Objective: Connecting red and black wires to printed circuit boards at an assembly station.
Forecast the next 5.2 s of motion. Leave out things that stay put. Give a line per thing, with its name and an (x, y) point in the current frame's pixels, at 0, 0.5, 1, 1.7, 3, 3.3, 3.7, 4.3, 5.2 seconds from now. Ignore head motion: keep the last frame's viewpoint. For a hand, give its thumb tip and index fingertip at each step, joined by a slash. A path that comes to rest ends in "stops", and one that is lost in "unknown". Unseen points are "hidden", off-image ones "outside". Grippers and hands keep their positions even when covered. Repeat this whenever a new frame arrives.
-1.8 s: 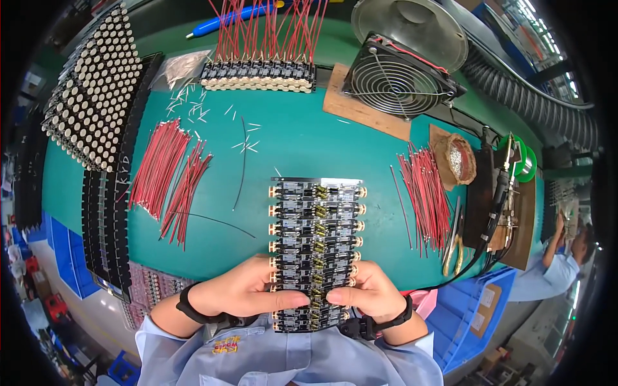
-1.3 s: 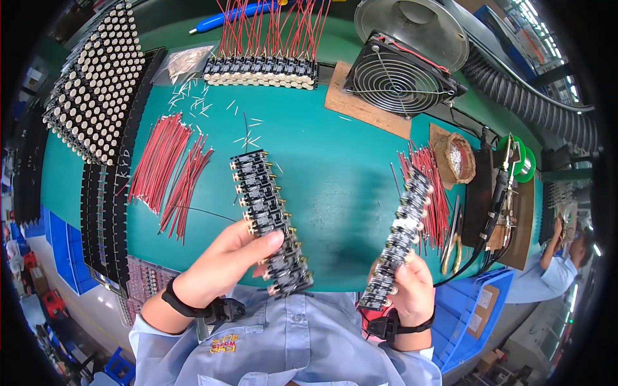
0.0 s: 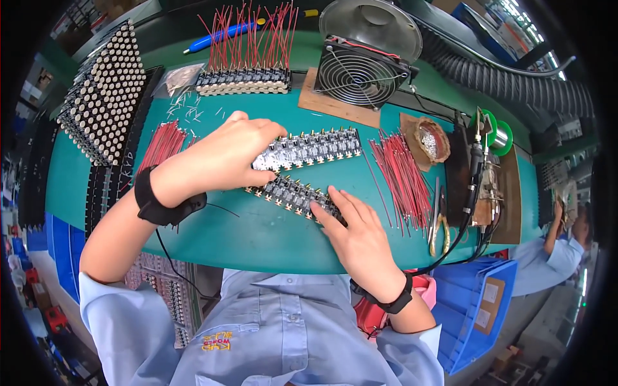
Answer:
black circuit board strip: (295, 198) (307, 244) stops
red and black wire: (222, 207) (222, 207) (199, 195) (202, 248) (278, 209) (278, 213) (291, 218) (301, 211) (311, 212)
red and black wire: hidden hidden hidden (393, 194) (341, 199) (341, 198) (354, 215) (355, 214) (354, 225)
left hand: (265, 178)/(282, 135) (245, 164)/(255, 134) (171, 206)/(176, 197) (227, 260)/(228, 256) (290, 236)/(288, 231) (289, 237)/(288, 232) (291, 237)/(289, 233) (287, 234)/(293, 225) (289, 235)/(293, 227)
right hand: (332, 235)/(321, 205) (363, 271)/(350, 250) (403, 225)/(405, 207) (410, 241)/(411, 233) (312, 235)/(316, 229) (313, 238)/(316, 232) (314, 240)/(316, 236) (310, 240)/(319, 235) (311, 241)/(314, 236)

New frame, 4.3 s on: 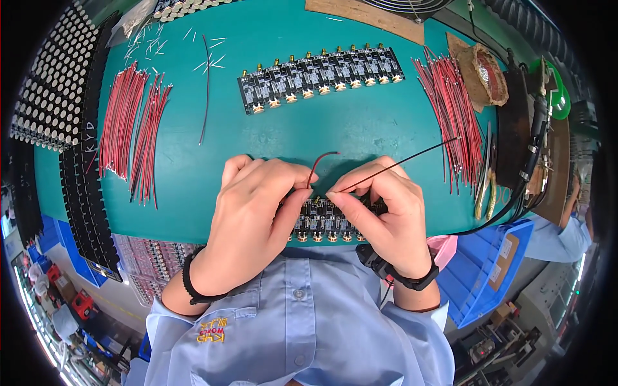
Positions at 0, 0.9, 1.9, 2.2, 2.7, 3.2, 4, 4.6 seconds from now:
red and black wire: (318, 160) (332, 160) (356, 151) (356, 151) (356, 151) (374, 198) (332, 137) (332, 137)
red and black wire: (396, 164) (394, 179) (387, 184) (391, 202) (392, 200) (373, 177) (368, 181) (334, 185)
left hand: (299, 192)/(307, 181) (302, 193)/(307, 184) (257, 211)/(256, 189) (190, 202)/(184, 187) (164, 199)/(156, 186) (313, 203)/(312, 194) (293, 213)/(288, 189) (280, 248)/(275, 207)

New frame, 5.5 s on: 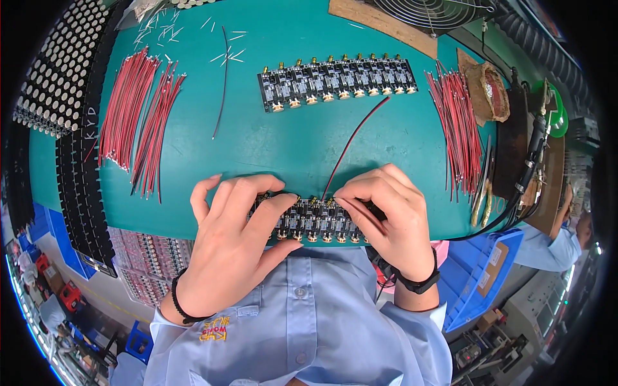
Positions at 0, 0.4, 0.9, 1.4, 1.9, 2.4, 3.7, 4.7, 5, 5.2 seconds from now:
red and black wire: (363, 213) (374, 151) (364, 142) stops
red and black wire: hidden hidden hidden hidden hidden hidden (404, 161) (398, 166) (398, 175) (398, 177)
red and black wire: hidden hidden hidden hidden hidden hidden (153, 204) (200, 224) stops
right hand: (342, 203)/(347, 197) (346, 199)/(350, 189) (414, 195)/(426, 181) (435, 171)/(438, 166) (447, 183)/(453, 179) (429, 204)/(427, 202) (362, 203)/(367, 197) (361, 200)/(363, 192) stops

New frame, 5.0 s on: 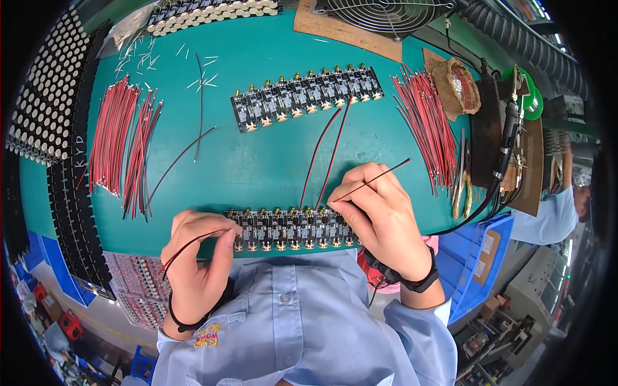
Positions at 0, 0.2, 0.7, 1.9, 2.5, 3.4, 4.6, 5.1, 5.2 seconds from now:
red and black wire: (371, 179) (372, 181) (373, 186) (338, 164) stops
red and black wire: (189, 241) (190, 241) (189, 242) (263, 154) (266, 149) (260, 154) (277, 163) (280, 146) (281, 146)
red and black wire: hidden hidden hidden hidden (464, 140) (489, 189) (434, 205) (438, 195) (395, 207)
right hand: (338, 207)/(340, 199) (339, 209)/(340, 200) (339, 211)/(340, 203) (439, 181)/(443, 170) (451, 184)/(452, 179) (456, 190)/(455, 190) (384, 203)/(391, 196) (373, 208)/(377, 201) (362, 213)/(367, 204)

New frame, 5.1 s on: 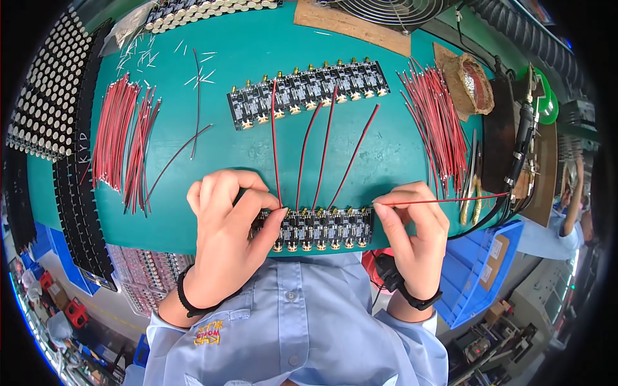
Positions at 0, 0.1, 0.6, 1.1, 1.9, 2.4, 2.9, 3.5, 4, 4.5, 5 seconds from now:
red and black wire: (274, 145) (275, 144) (263, 165) stops
red and black wire: (444, 201) (397, 211) (394, 173) (390, 179) hidden hidden hidden hidden (379, 179) stops
red and black wire: hidden hidden hidden hidden hidden hidden hidden (450, 144) (444, 157) (451, 184) (467, 191)
red and black wire: (173, 158) (173, 158) (173, 158) (173, 158) (163, 158) hidden hidden hidden hidden (152, 161) (152, 161)
left hand: (271, 214)/(268, 207) (271, 214)/(267, 208) (266, 219)/(263, 199) (234, 232)/(226, 208) (134, 189)/(130, 183) (143, 169)/(134, 169) (122, 177)/(118, 166) (152, 180)/(144, 175) (161, 186)/(152, 180) (165, 186)/(156, 177) (150, 211)/(150, 206)
right hand: (375, 210)/(380, 203) (363, 215)/(369, 206) (353, 212)/(360, 205) (351, 212)/(358, 205) (333, 219)/(340, 211) (425, 170)/(444, 161) (444, 178)/(451, 173) (424, 177)/(433, 172) (420, 175)/(428, 174) (439, 191)/(439, 186) (423, 196)/(424, 193)

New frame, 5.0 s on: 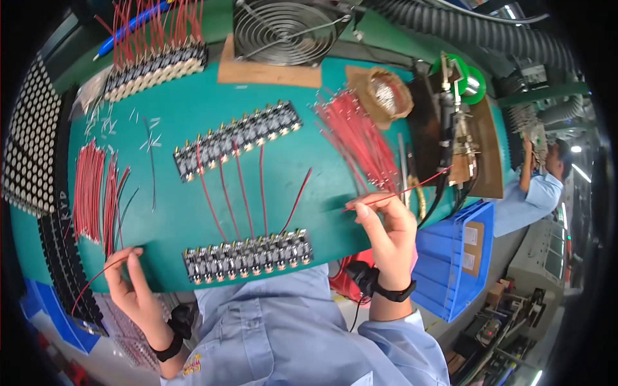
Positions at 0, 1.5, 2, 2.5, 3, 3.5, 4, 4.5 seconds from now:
red and black wire: (401, 192) (336, 202) (332, 202) (331, 206) (324, 190) (336, 198) stops
red and black wire: (97, 275) (123, 296) (130, 297) (138, 299) (147, 258) (186, 235) (202, 223) (206, 232)
left hand: (128, 258)/(128, 253) (174, 261)/(173, 259) unknown
right hand: (358, 207)/(358, 204) (304, 235)/(310, 227) (302, 233)/(308, 225) (300, 233)/(307, 225) (306, 231)/(313, 220) (313, 232)/(324, 216) stops

